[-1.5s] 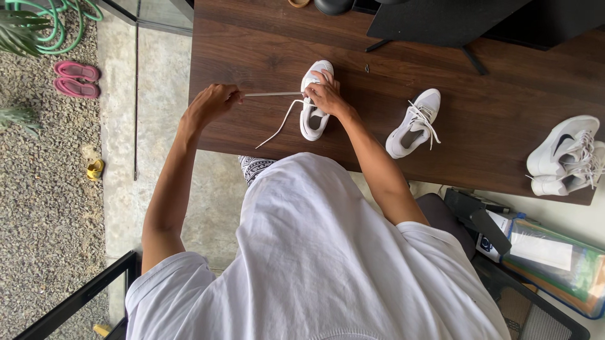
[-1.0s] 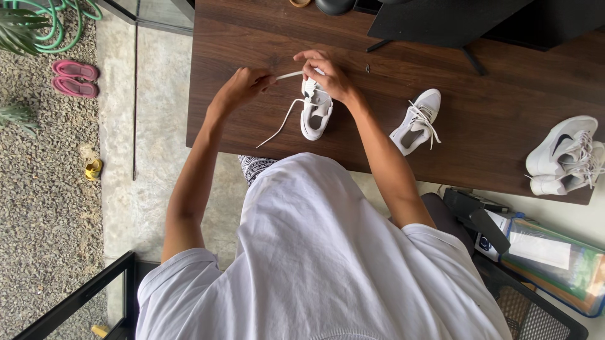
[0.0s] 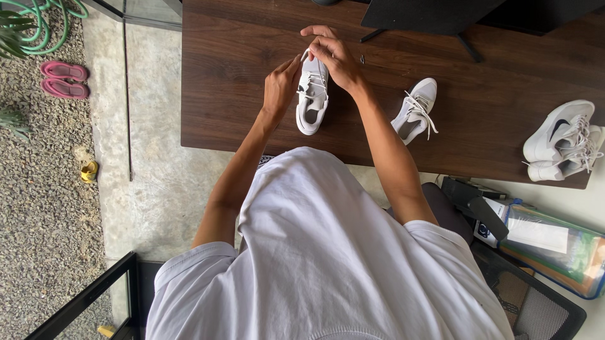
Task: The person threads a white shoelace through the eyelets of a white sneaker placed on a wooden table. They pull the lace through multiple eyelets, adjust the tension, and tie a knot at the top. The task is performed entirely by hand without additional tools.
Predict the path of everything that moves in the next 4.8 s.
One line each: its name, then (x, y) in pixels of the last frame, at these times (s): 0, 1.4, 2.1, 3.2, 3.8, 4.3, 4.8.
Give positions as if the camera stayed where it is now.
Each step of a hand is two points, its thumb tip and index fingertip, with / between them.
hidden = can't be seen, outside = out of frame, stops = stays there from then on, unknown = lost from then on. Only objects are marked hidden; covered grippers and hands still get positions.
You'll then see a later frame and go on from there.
white shoelace: (312, 80) (310, 83) (310, 82) (312, 78) (312, 79) (294, 76) (296, 79)
left hand: (301, 66)/(300, 54) (300, 82)/(296, 80) (301, 82)/(298, 81) (306, 89)/(302, 84) (303, 90)/(299, 95) (301, 88)/(300, 92) (304, 88)/(302, 91)
right hand: (311, 47)/(314, 63) (305, 57)/(306, 68) (306, 58)/(306, 67) (308, 58)/(308, 66) (307, 57)/(310, 64) (306, 79)/(310, 76) (308, 90)/(308, 86)

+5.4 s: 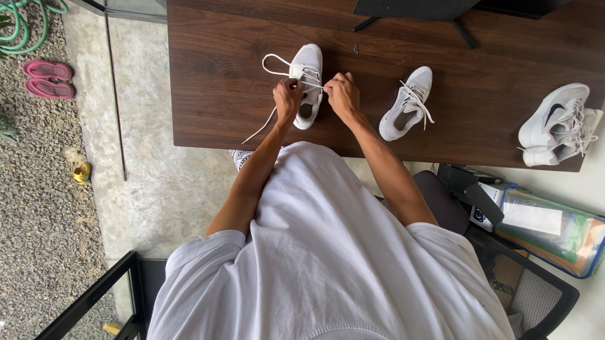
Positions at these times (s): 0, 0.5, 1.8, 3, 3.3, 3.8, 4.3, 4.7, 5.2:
white shoelace: (305, 79) (321, 86) (332, 92) (321, 79) (319, 69) (318, 64) (318, 80) (306, 105) (326, 77)
left hand: (300, 82)/(298, 82) (301, 82)/(299, 83) (302, 85)/(296, 88) (378, 130)/(372, 134) (295, 99)/(298, 109) (319, 94)/(321, 102) (403, 120)/(404, 117) (339, 73)/(341, 83) (302, 94)/(313, 101)
right hand: (327, 88)/(327, 89) (386, 102)/(383, 103) (442, 123)/(442, 123) (306, 31)/(309, 34) (399, 5)/(392, 14) (353, 9)/(350, 20) (255, 49)/(260, 51) (312, 25)/(302, 31) (369, 23)/(365, 35)

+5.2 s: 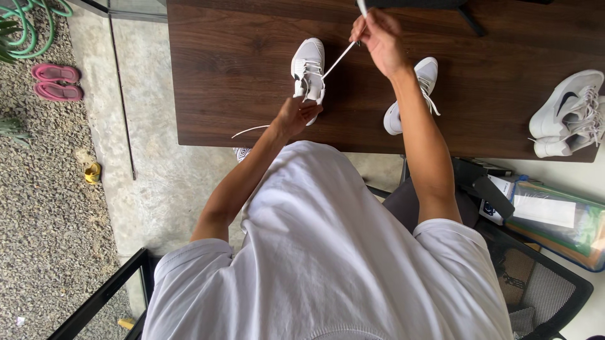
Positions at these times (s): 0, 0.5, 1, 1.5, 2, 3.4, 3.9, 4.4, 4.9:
white sneaker: (308, 78) (308, 81) (312, 82) (317, 84) (290, 43) (276, 120) (284, 133) (288, 119) (281, 39)
white shoelace: (322, 76) (323, 81) (325, 84) (332, 91) (301, 74) (283, 86) (286, 99) (295, 97) (289, 63)
left hand: (303, 92)/(314, 98) (308, 93)/(305, 92) (309, 92)/(307, 91) (308, 86)/(309, 82) (275, 76)/(275, 70) (251, 90)/(260, 66) (263, 86)/(270, 73) (272, 77)/(276, 67) (264, 33)/(262, 9)
right hand: (365, 19)/(361, 31) (387, 18)/(375, 28) (393, 18)/(383, 25) (425, 37)/(415, 43) (414, 45)/(405, 49) (333, 139)/(345, 64) (276, 82)/(278, 59) outside/(326, 7) outside

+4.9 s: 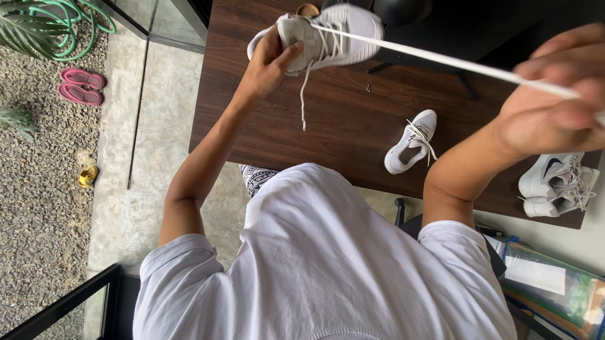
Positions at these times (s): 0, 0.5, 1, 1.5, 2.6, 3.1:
white sneaker: (320, 40) (310, 17) (324, 49) (317, 101) (321, 93) (328, 31)
white shoelace: (335, 35) (317, 38) (324, 67) (330, 92) (319, 90) (323, 36)
left hand: (299, 47)/(299, 31) (292, 26)/(287, 8) (306, 43)/(309, 38) (308, 79)/(311, 79) (308, 64)/(310, 64) (303, 46)/(310, 43)
right hand: (569, 72)/(565, 64) (338, 85)/(342, 77) unknown

